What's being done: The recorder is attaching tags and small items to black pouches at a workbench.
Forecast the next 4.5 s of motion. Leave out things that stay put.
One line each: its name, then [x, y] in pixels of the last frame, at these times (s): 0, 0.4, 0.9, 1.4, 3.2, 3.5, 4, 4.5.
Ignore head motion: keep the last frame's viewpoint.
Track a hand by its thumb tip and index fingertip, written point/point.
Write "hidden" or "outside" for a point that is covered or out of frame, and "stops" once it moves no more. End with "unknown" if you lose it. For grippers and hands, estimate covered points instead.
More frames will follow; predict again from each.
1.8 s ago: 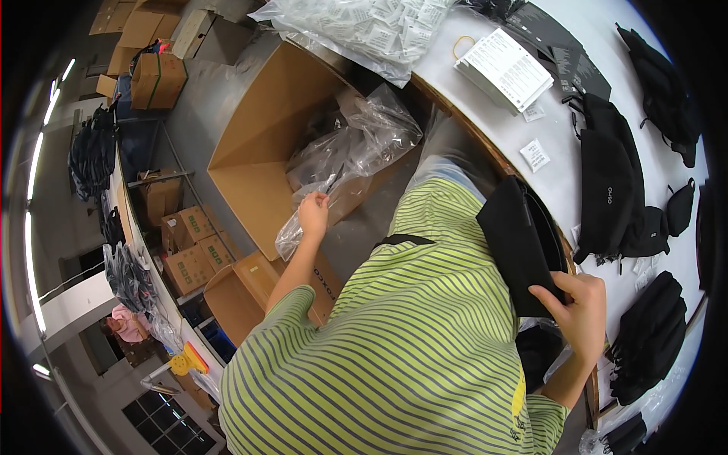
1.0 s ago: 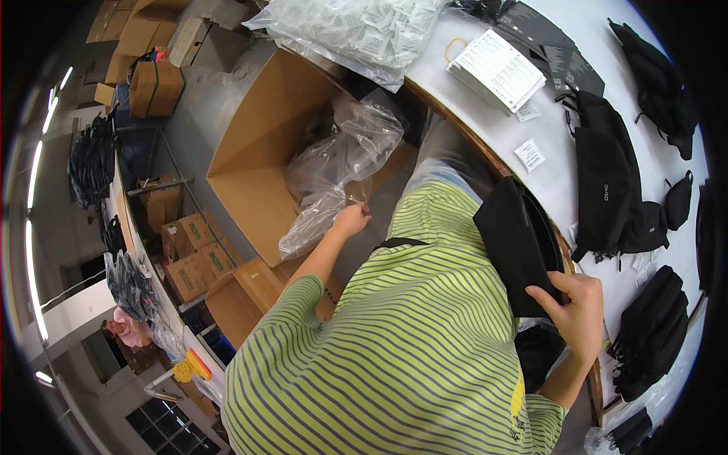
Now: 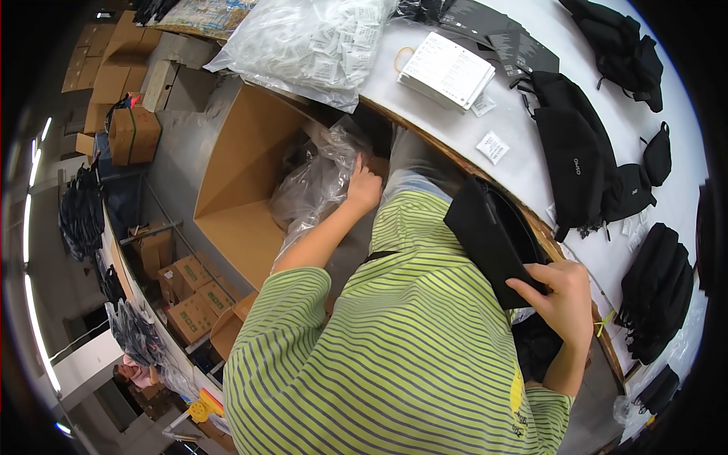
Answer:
crumpled clear plastic bag: [318, 180] [340, 175] stops
black zip pouch: [496, 240] [508, 228] [510, 220] [518, 184] [543, 248] [541, 234] [541, 203] [540, 214]
left hand: [377, 185]/[372, 182] [447, 163]/[460, 153] [510, 177]/[515, 169] [492, 185]/[495, 152] [534, 227]/[538, 210] [534, 213]/[539, 196] [522, 172]/[529, 171] [529, 192]/[532, 171]
right hand: [514, 284]/[527, 271] [526, 274]/[531, 263] [531, 276]/[537, 265] [519, 245]/[529, 233] [592, 222]/[601, 224] [584, 224]/[593, 225] [533, 251]/[542, 244] [564, 225]/[572, 224]

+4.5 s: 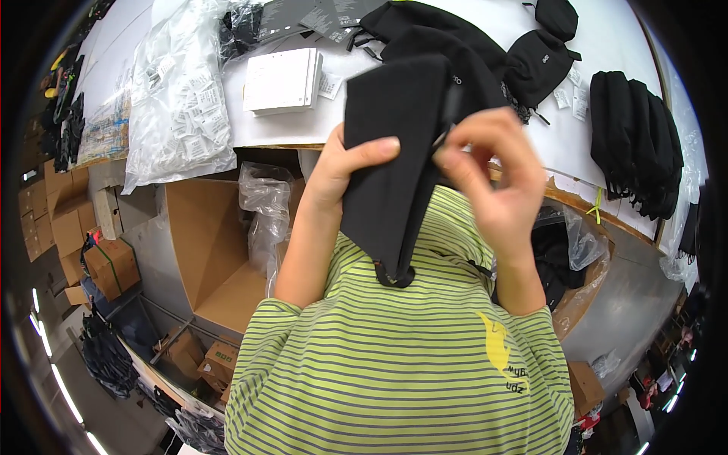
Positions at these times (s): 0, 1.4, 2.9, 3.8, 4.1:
black zip pouch: [392, 165] [443, 145] [679, 180] [681, 189] [681, 189]
black and white hang tag: hidden hidden [267, 77] [262, 76] [234, 77]
left hand: [394, 142]/[398, 117] [364, 151]/[337, 90] [256, 104]/[235, 86] [254, 83]/[230, 80] [231, 82]/[209, 73]
right hand: [445, 153]/[453, 146] [491, 176]/[497, 135] [675, 192]/[689, 191] [535, 126]/[544, 128] [552, 145]/[558, 149]

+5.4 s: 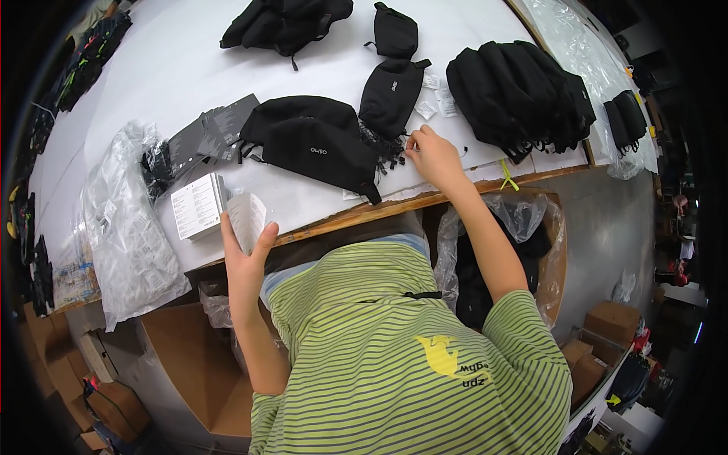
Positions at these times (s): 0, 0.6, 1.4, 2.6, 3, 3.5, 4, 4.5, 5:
black zip pouch: [318, 154] [318, 154] [318, 154] [318, 154] [318, 154] [318, 154] [313, 152] [308, 161] [298, 165]
black and white hang tag: [246, 218] [317, 219] [333, 234] [336, 223] [349, 249] [362, 254] [383, 210] [374, 216] [358, 225]
black tag string: [403, 143] [398, 153] [378, 203] [354, 206] [358, 223] [359, 236] [398, 202] [354, 211] [329, 212]
left hand: [272, 222]/[231, 205] [337, 224]/[325, 205] [342, 221]/[336, 206] [340, 224]/[329, 210] [336, 234]/[339, 233] [354, 238]/[351, 236] [359, 196]/[372, 177] [340, 219]/[336, 208] [283, 222]/[285, 220]
right hand: [408, 152]/[413, 146] [401, 152]/[406, 156] [388, 202]/[381, 173] [356, 214]/[359, 207] [362, 223]/[365, 214] [362, 242]/[364, 232] [401, 210]/[399, 208] [368, 217]/[369, 210] [379, 198]/[379, 190]

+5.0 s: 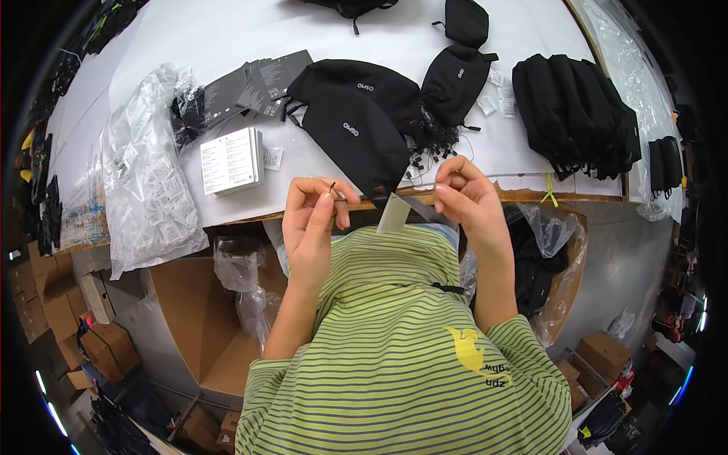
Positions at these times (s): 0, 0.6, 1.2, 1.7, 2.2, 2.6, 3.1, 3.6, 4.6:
black zip pouch: [355, 136] [346, 150] [346, 153] [335, 156] [346, 158] [344, 193] [351, 180] [317, 205] [354, 225]
black and white hang tag: [407, 213] [404, 214] [411, 205] [404, 217] [398, 228] [394, 237] [431, 190] [488, 150] [405, 145]
black tag string: [381, 193] [407, 205] [407, 210] hidden hidden hidden hidden hidden hidden
left hand: [330, 196]/[331, 194] [398, 209]/[395, 209] [400, 212]/[393, 212] [420, 260]/[411, 254] [353, 199]/[349, 175] [342, 210]/[346, 201] [328, 208]/[320, 205] [297, 219]/[282, 221] [336, 246]/[324, 234]
right hand: [435, 189]/[435, 180] [416, 200]/[415, 185] [409, 212]/[416, 197] [351, 204]/[368, 176] [394, 182]/[397, 173] [390, 199]/[393, 192] [410, 202]/[418, 169] [482, 158]/[487, 151] [410, 130]/[418, 151]

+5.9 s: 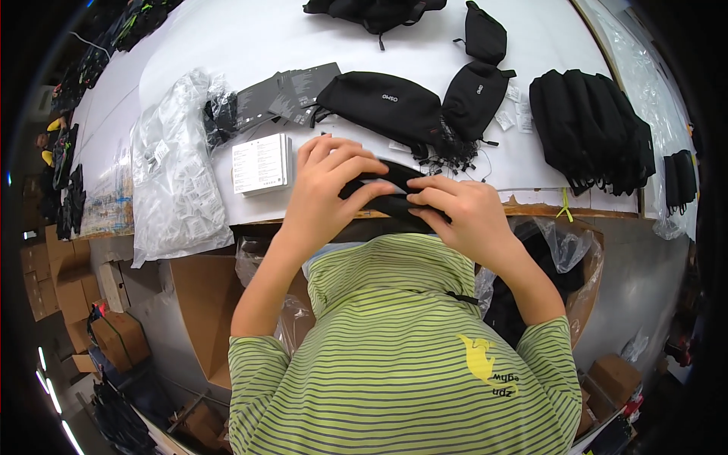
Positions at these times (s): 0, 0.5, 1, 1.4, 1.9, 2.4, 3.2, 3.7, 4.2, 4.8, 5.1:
black zip pouch: [387, 191] [378, 155] [419, 206] [369, 164] [386, 171] [381, 206] [666, 105] [642, 129] stops
black tag string: hidden hidden hidden hidden hidden hidden hidden hidden [477, 180] [505, 167] [487, 171]
left hand: [379, 179]/[366, 166] [364, 163]/[363, 147] [417, 205]/[416, 190] [361, 156]/[369, 147] [349, 171]/[362, 161] [346, 219]/[330, 176] [219, 203]/[222, 192] [217, 207]/[197, 200] [225, 196]/[217, 190] [242, 169]/[229, 164] [234, 171]/[221, 174]
right hand: [421, 211]/[421, 200] [438, 185]/[436, 176] [464, 148]/[469, 137] [413, 227]/[422, 216] [405, 225]/[380, 200] [448, 212]/[437, 179] [663, 142]/[673, 136] [640, 142]/[648, 138] [484, 182]/[488, 178] [535, 176]/[542, 173] [488, 173]/[492, 165]

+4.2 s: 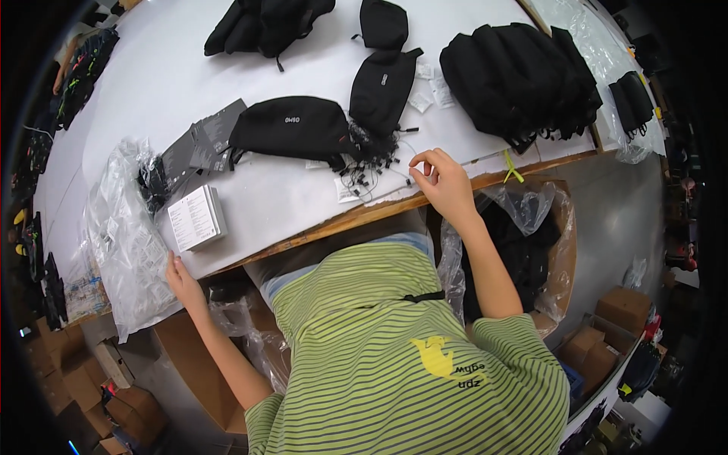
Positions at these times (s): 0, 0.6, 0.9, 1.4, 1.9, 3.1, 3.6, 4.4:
black and white hang tag: [193, 218] [193, 217] [187, 221] [196, 234] [287, 233] [344, 259] [373, 269] [369, 199]
black tag string: [407, 173] [437, 149] [417, 160] [418, 160] [440, 176] [353, 231] [365, 226] [364, 192]
left hand: [178, 257]/[171, 252] [185, 228]/[173, 225] [177, 232]/[167, 238] [186, 243]/[174, 226] [304, 236]/[289, 214] [329, 246]/[333, 242] [359, 233]/[355, 231] [329, 188]/[331, 170]
right hand: [415, 173]/[419, 167] [471, 148]/[477, 143] [419, 161]/[421, 152] [418, 161]/[421, 158] [443, 139]/[443, 140] [355, 235]/[358, 226] [370, 234]/[370, 233] [373, 196]/[369, 193]

